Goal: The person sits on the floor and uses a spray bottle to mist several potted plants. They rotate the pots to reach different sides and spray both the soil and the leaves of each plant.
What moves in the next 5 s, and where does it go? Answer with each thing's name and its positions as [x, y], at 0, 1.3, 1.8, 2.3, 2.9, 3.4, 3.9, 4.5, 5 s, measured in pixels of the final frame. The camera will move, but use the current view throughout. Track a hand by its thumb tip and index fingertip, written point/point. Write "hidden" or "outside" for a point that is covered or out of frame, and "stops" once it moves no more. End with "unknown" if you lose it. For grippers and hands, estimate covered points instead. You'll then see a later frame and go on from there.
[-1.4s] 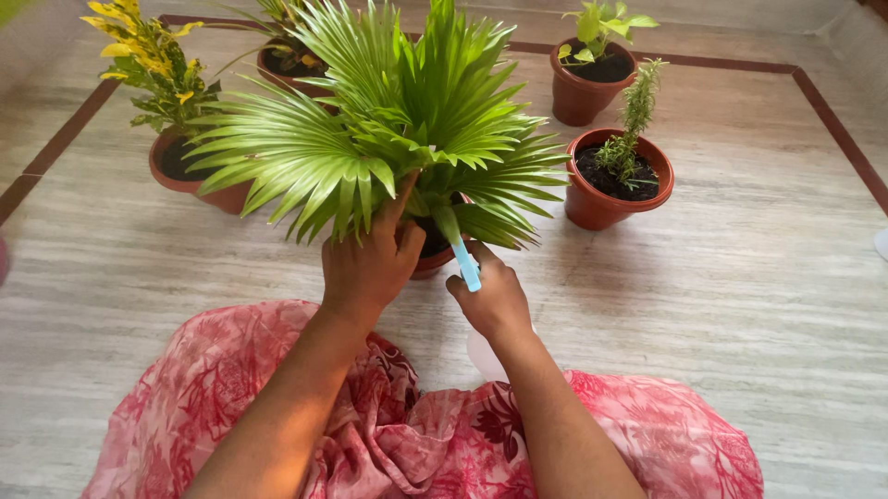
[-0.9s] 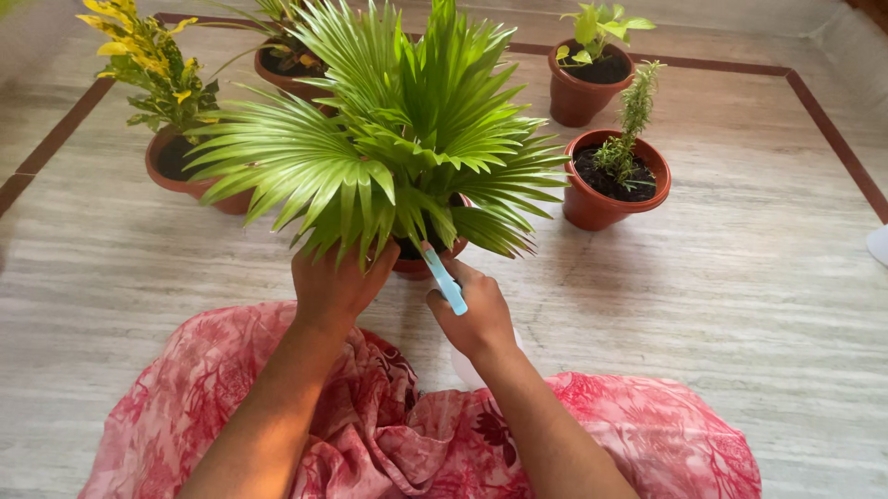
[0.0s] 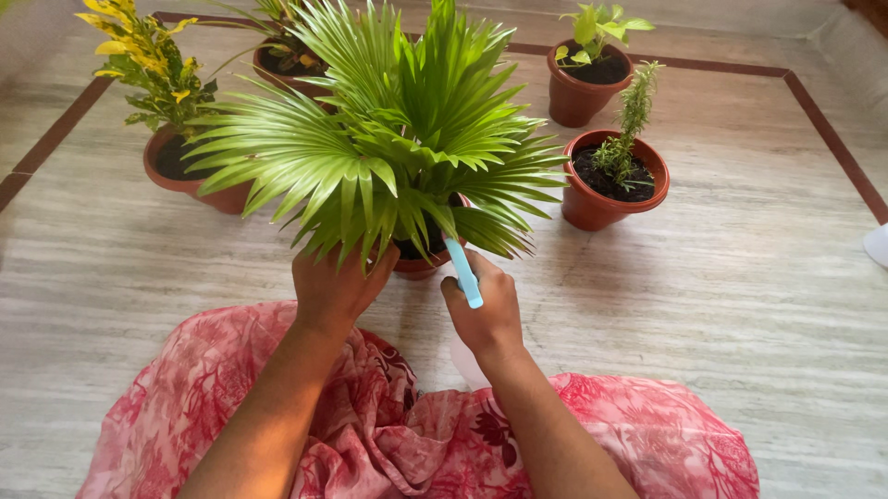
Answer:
spray bottle with blue and pink head: [472, 301] [503, 288] [506, 289] [518, 286] [511, 292] [497, 305] [505, 298] [480, 305] [477, 305]
left hand: [392, 245]/[379, 221] [394, 250]/[380, 223] [448, 308]/[449, 294] [390, 264]/[401, 268] [375, 242]/[387, 245] [341, 230]/[325, 231] [445, 266]/[435, 238] [389, 231]/[403, 178] [387, 232]/[402, 181]
right hand: [452, 281]/[452, 256] [477, 275]/[477, 257] [484, 273]/[481, 254] [491, 268]/[490, 248] [483, 282]/[482, 261] [463, 292]/[468, 289] [477, 280]/[478, 273] [460, 288]/[453, 258] [457, 290]/[452, 264]

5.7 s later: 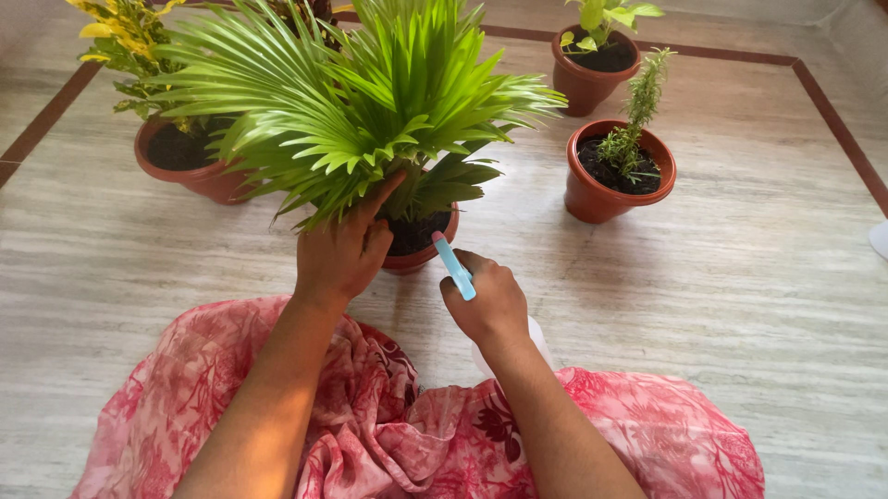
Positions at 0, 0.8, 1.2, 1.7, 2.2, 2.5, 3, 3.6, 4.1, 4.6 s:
left hand: [381, 224]/[398, 171] [382, 226]/[398, 172] [384, 227]/[398, 172] [381, 227]/[398, 173] [380, 227]/[396, 173] [380, 228]/[396, 176] [380, 228]/[398, 176] [382, 227]/[398, 176] [380, 227]/[400, 177] [416, 261]/[409, 245]
right hand: [453, 283]/[449, 255] [454, 278]/[456, 252] [448, 283]/[447, 257] [445, 287]/[443, 260] [447, 285]/[442, 259] [447, 284]/[446, 257] [453, 280]/[451, 256] [454, 277]/[451, 255] [461, 273]/[461, 250] [460, 271]/[470, 246]

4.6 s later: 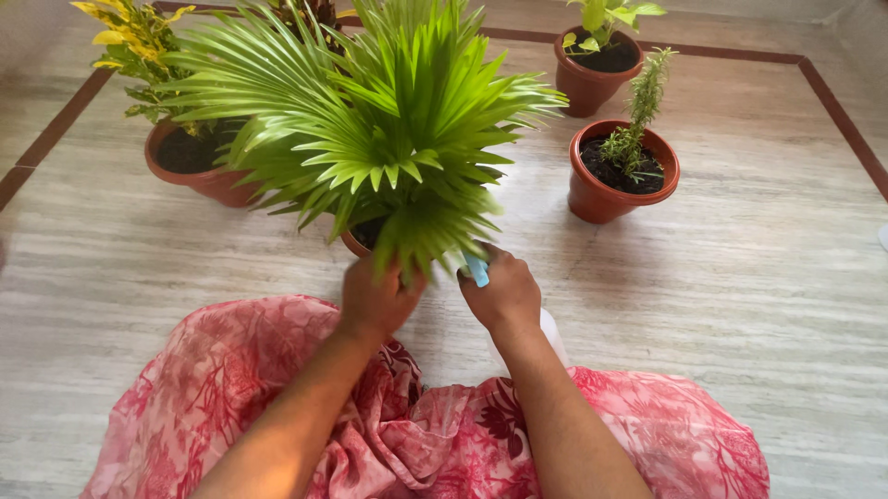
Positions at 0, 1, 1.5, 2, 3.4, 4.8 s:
potted fan palm: [391, 144] [399, 147] [420, 154] stops
left hand: [420, 260]/[413, 244] [363, 215]/[347, 194] [365, 200]/[359, 186] [362, 232]/[354, 223] [408, 211]/[401, 188] [399, 207]/[399, 173]
right hand: [463, 270]/[473, 246] [468, 273]/[465, 246] [444, 289]/[459, 262] [450, 278]/[456, 241] [454, 282]/[478, 263] [457, 264]/[453, 230]

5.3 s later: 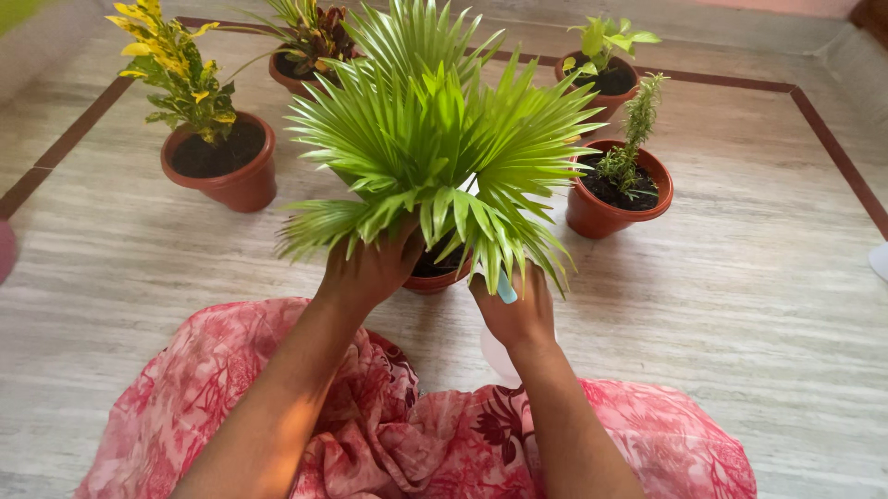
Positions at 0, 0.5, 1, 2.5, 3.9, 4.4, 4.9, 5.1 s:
spray bottle with blue and pink head: [509, 304] [551, 300] [592, 295] [561, 248] [664, 280] [642, 303] [602, 290] [576, 277]
left hand: [417, 228]/[413, 201] [419, 273]/[403, 244] [451, 248]/[461, 183] [425, 290]/[444, 289] [416, 268]/[398, 195] [492, 210]/[465, 116] [413, 253]/[413, 222] [404, 265]/[407, 243]
right hand: [475, 273]/[481, 246] [516, 286]/[513, 255] [557, 270]/[546, 222] [523, 256]/[532, 230] [590, 243]/[583, 222] [570, 267]/[570, 233] [539, 272]/[537, 237] [530, 273]/[533, 246]

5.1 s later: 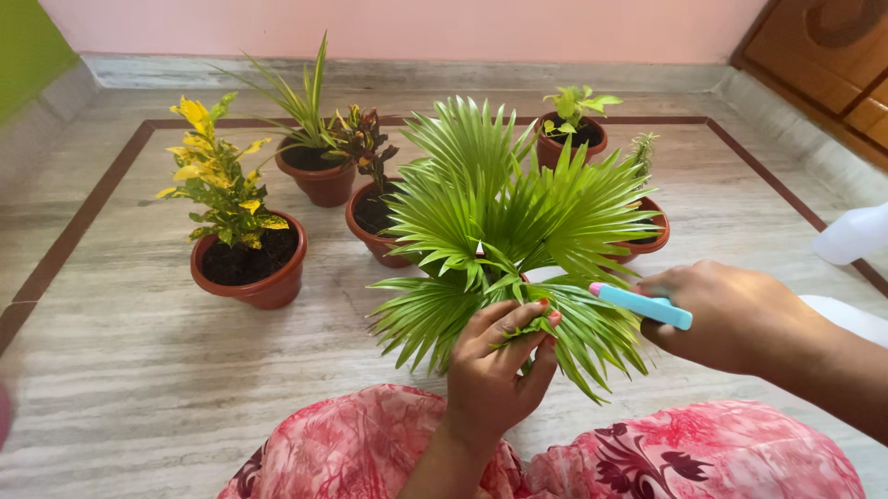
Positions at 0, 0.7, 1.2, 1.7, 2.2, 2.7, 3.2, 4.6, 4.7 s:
spray bottle with blue and pink head: [683, 317] [654, 292] [628, 264] [616, 255] [614, 263] [638, 288] [638, 318] [618, 318] [619, 321]
left hand: [548, 338]/[553, 318] [558, 358]/[557, 350] [559, 356]/[562, 348] [560, 359]/[565, 346] [560, 358]/[569, 345] [564, 405]/[523, 371] [559, 324]/[507, 277] [552, 345]/[504, 254] [534, 350]/[518, 264]
right hand: [640, 322]/[627, 297] [620, 302]/[614, 289] [588, 271]/[577, 250] [569, 265]/[570, 253] [574, 275]/[556, 248] [561, 269]/[576, 282] [558, 286]/[559, 297] [589, 328]/[581, 324] [588, 332]/[577, 325]

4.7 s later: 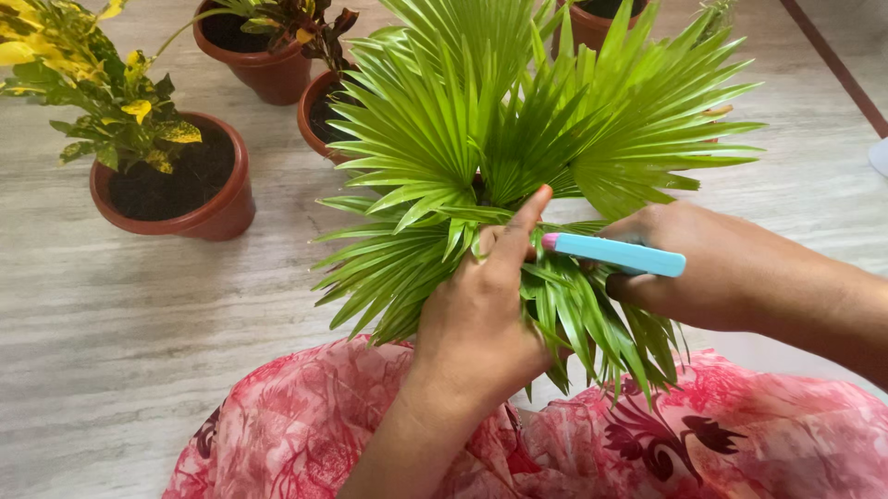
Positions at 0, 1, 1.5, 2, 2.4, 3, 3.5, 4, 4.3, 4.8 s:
spray bottle with blue and pink head: [666, 274] [689, 199] [679, 208] [711, 200] [745, 229] [792, 233] [822, 269] [789, 345] stops
left hand: [550, 316]/[537, 193] [542, 347]/[552, 240] [553, 343]/[552, 246] [550, 337]/[551, 243] [556, 346]/[552, 245] [552, 351]/[551, 251] [608, 338]/[582, 262] [526, 159]/outside outside [442, 187]/[470, 170]
right hand: [622, 287]/[605, 273] [665, 225]/[643, 206] [638, 231]/[618, 193] [648, 220]/[653, 198] [675, 247]/[674, 219] [678, 214]/[679, 195] [725, 206]/[703, 179] [757, 291]/[724, 242] [755, 300]/[722, 254] [758, 299]/[727, 256]

